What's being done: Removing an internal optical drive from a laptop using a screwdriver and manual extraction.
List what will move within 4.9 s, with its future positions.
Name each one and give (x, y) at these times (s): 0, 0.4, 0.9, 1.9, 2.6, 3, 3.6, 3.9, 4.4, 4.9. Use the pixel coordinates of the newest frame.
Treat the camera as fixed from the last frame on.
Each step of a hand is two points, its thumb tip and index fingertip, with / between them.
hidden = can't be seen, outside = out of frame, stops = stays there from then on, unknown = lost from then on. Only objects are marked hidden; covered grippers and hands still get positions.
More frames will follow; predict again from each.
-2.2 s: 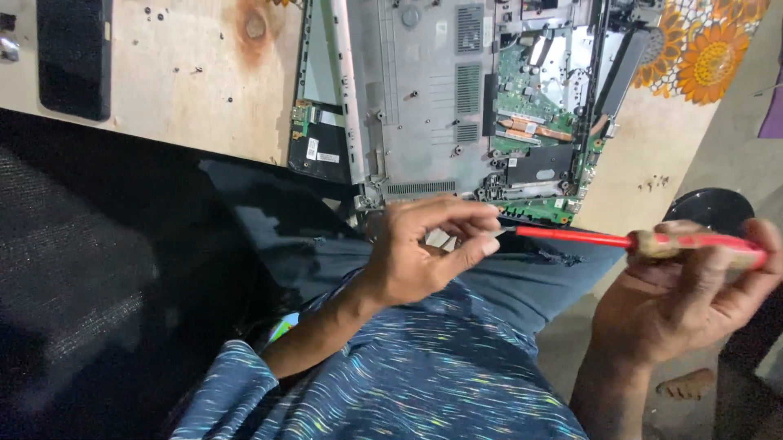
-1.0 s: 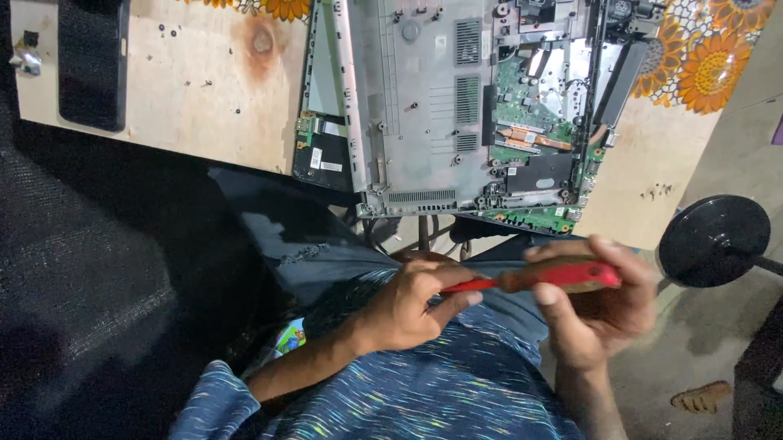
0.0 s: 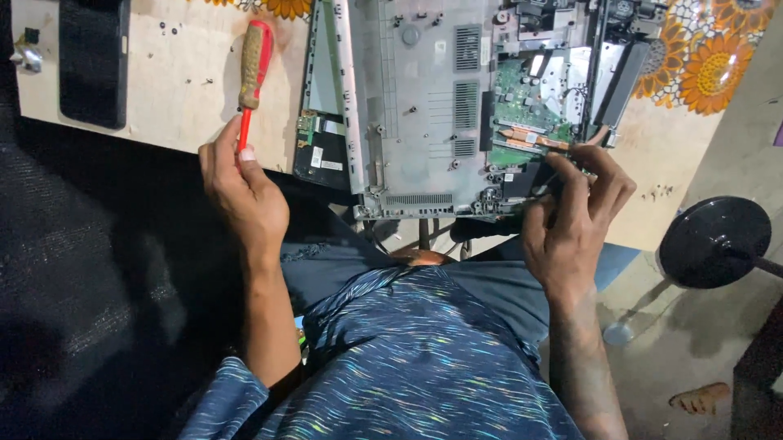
red screwdriver with tan grip: (248, 101) (256, 107) (257, 108) (248, 121) stops
gray laptop bottom cover: (455, 82) (454, 83) (455, 81) (459, 79) (399, 136) (363, 130) outside outside outside outside
left hand: (245, 149)/(238, 117) (254, 154)/(247, 123) (256, 153)/(246, 125) (256, 162)/(237, 135) (290, 220)/(320, 174) (261, 247)/(266, 232) outside outside outside outside
right hand: (547, 203)/(549, 163) (546, 205)/(545, 158) (547, 204)/(545, 158) (602, 161)/(619, 135) (597, 202)/(607, 176) (676, 219)/(648, 164) (580, 248)/(564, 227) (592, 251)/(584, 237) (665, 202)/(665, 194) (637, 167)/(636, 157)

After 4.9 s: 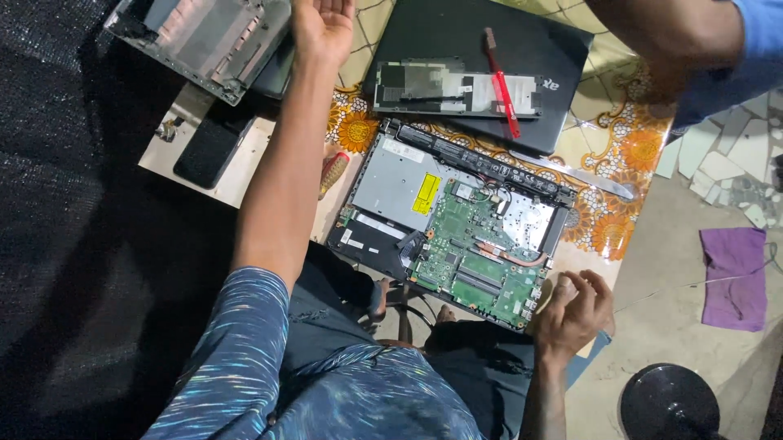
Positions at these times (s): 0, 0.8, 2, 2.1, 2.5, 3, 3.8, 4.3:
left hand: outside (374, 286)/(387, 278) (440, 339)/(445, 330) (440, 334)/(446, 326) (435, 307)/(442, 302) (434, 303)/(443, 302) (436, 282)/(447, 281) (337, 201)/(340, 192)

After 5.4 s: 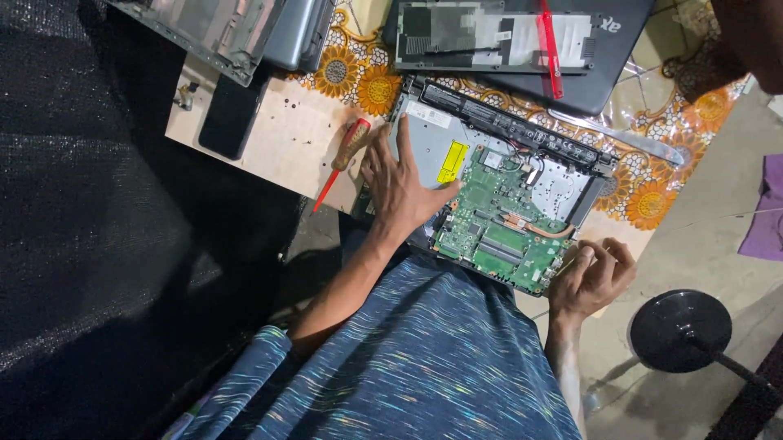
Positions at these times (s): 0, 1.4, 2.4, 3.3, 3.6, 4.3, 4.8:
silver optical drive with yellow label: (431, 149) (424, 148) (427, 150) (461, 217) (471, 238) (470, 251) (477, 248)
left hand: (456, 187)/(401, 115) (409, 147)/(375, 105) (399, 126)/(395, 100) (414, 190)/(415, 157) (433, 199)/(439, 171) (444, 215)/(459, 195) (469, 246)/(485, 235)
right hand: (590, 248)/(586, 244) (593, 242)/(587, 236) (594, 239)/(590, 236) (531, 278)/(530, 224) (519, 285)/(541, 220) (514, 293)/(539, 228) (504, 267)/(530, 207)

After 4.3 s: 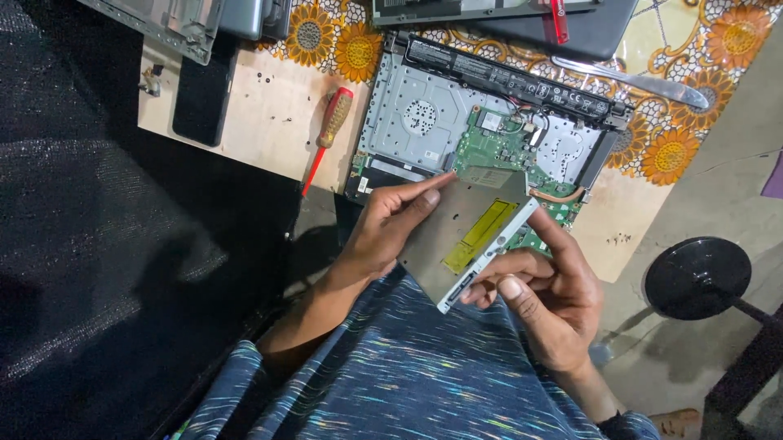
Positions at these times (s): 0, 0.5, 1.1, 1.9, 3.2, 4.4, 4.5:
silver optical drive with yellow label: (465, 235) (473, 230) (471, 235) (466, 227) (474, 203) (447, 209) (448, 209)
left hand: (433, 198)/(451, 173) (464, 228)/(481, 214) (421, 280)/(482, 250) (454, 210)/(502, 229) (429, 202)/(443, 180) (426, 204)/(431, 148) (425, 202)/(422, 143)
right hand: (511, 283)/(538, 208) (500, 255)/(527, 185) (509, 250)/(535, 193) (526, 230)/(534, 194) (525, 251)/(552, 210) (503, 284)/(510, 258) (502, 283)/(510, 255)

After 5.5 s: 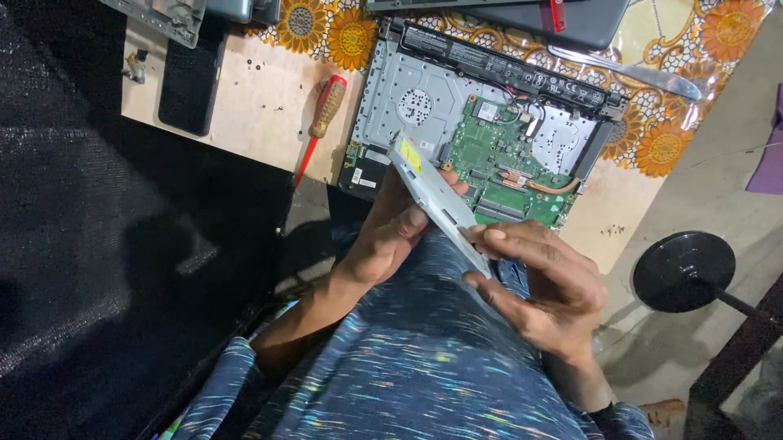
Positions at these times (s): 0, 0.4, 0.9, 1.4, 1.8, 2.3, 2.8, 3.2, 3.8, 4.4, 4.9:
red screwdriver with tan grip: (317, 132) (317, 132) (317, 132) (317, 132) (317, 132) (313, 132) (343, 104) (616, 113) (683, 240) (623, 330) (591, 312)
silver optical drive with yellow label: (438, 205) (437, 209) (425, 227) (490, 196) (403, 192) (215, 186) (185, 183) (410, 93) (463, 119) (478, 139) (455, 131)
left hand: (421, 214)/(425, 153) (415, 224)/(426, 148) (367, 278)/(438, 145) (448, 261)/(434, 174) (387, 211)/(394, 202) (216, 218)/(220, 201) (200, 215)/(216, 212) (415, 119)/(403, 127) (452, 169)/(445, 134) (478, 213)/(461, 145) (471, 210)/(449, 137)
right hand: (468, 279)/(492, 235) (485, 278)/(491, 243) (453, 308)/(463, 269) (496, 250)/(500, 234) (444, 203)/(434, 185) (332, 108)/(304, 87) (365, 102)/(360, 80) (618, 150)/(650, 111) (782, 297)/outside (711, 367)/(760, 362) (668, 316)/(675, 332)

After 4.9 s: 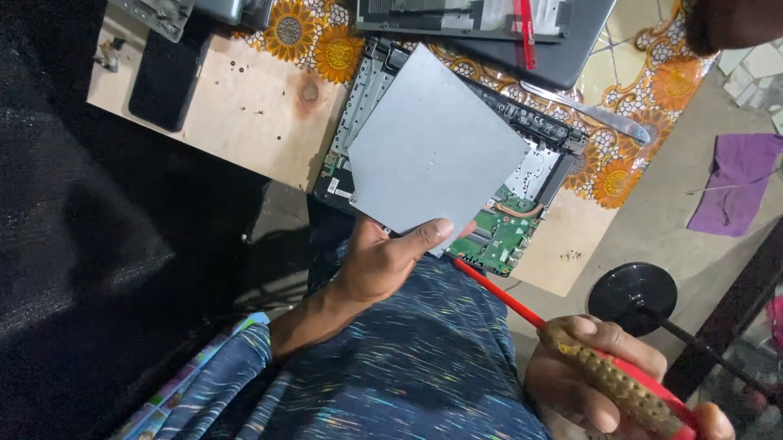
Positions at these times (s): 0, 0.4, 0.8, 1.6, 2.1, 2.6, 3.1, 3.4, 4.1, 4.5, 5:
red screwdriver with tan grip: (551, 332) (536, 346) (534, 352) (523, 327) (507, 332) (482, 303) (515, 295) (513, 281) (516, 266) (516, 266) (505, 269)
silver optical drive with yellow label: (432, 152) (430, 164) (432, 180) (436, 168) (440, 174) (426, 156) (438, 153) (439, 147) (426, 144) (430, 146) (438, 147)
left hand: (444, 228)/(427, 157) (441, 244)/(429, 180) (445, 256)/(443, 215) (442, 244)/(452, 217) (435, 237)/(431, 181) (424, 215)/(425, 170) (436, 221)/(444, 188) (435, 216)/(444, 194) (433, 230)/(396, 241) (438, 233)/(408, 239) (443, 237)/(411, 245)
right hand: (619, 337)/(624, 352) (594, 354)/(592, 364) (566, 401)/(583, 359) (642, 400)/(666, 403) (625, 397)/(562, 339) (510, 357)/(576, 341) (473, 270)/(504, 265) (467, 263)/(487, 255) (472, 259)/(499, 237) (474, 262)/(506, 233) (463, 259)/(489, 242)

